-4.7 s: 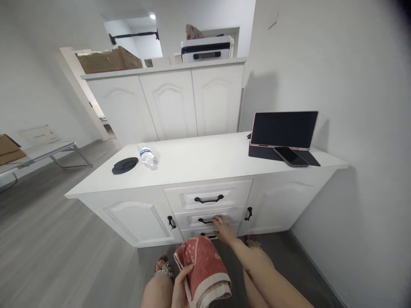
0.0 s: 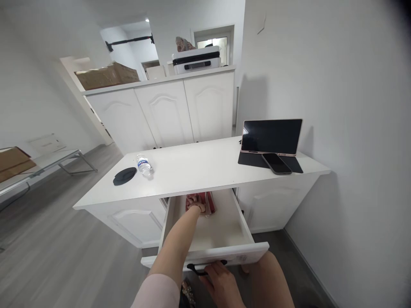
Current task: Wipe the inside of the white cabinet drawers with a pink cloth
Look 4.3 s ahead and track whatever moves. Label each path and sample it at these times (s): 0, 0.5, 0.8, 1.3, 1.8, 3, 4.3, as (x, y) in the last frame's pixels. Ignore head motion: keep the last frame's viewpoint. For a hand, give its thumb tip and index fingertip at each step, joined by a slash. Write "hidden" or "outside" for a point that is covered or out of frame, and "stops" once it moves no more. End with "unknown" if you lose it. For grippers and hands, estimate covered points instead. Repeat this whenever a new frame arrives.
pink patterned cloth: (214, 211) (220, 204) (221, 219) (220, 231) (189, 233) (183, 217) hidden
white drawer with black handle: (207, 258) (209, 260) (207, 258) (208, 259) (208, 259) (205, 269) (206, 270)
right hand: (206, 278)/(205, 276) (207, 279)/(206, 277) (207, 278)/(205, 275) (208, 275)/(205, 274) (206, 276)/(205, 276) (236, 262)/(230, 249) (231, 251)/(228, 248)

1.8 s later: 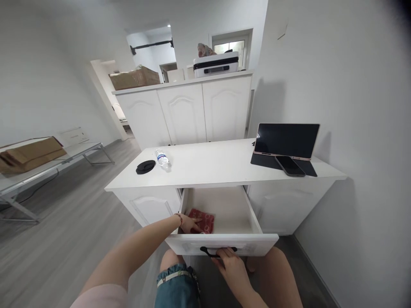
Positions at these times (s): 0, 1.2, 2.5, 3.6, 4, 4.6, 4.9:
pink patterned cloth: (201, 222) (197, 206) hidden (257, 262) (222, 263) (183, 255) (206, 256)
left hand: (190, 244)/(204, 235) (196, 209)/(198, 205) unknown
right hand: (217, 258)/(216, 258) (247, 245)/(241, 235) (243, 236)/(239, 235) (239, 232)/(246, 242) (240, 233)/(242, 239) (239, 230)/(247, 243) (240, 229)/(248, 244)

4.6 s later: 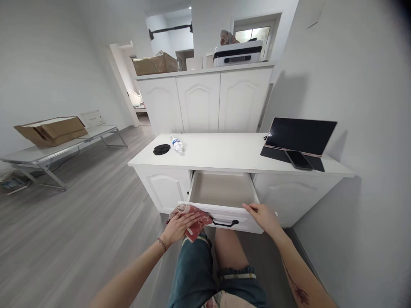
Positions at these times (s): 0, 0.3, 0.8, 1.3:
pink patterned cloth: (193, 220) (212, 224) (231, 226) (231, 226)
left hand: (188, 228)/(201, 217) (210, 234)/(217, 218) (235, 240)/(238, 221) (235, 239)/(239, 222)

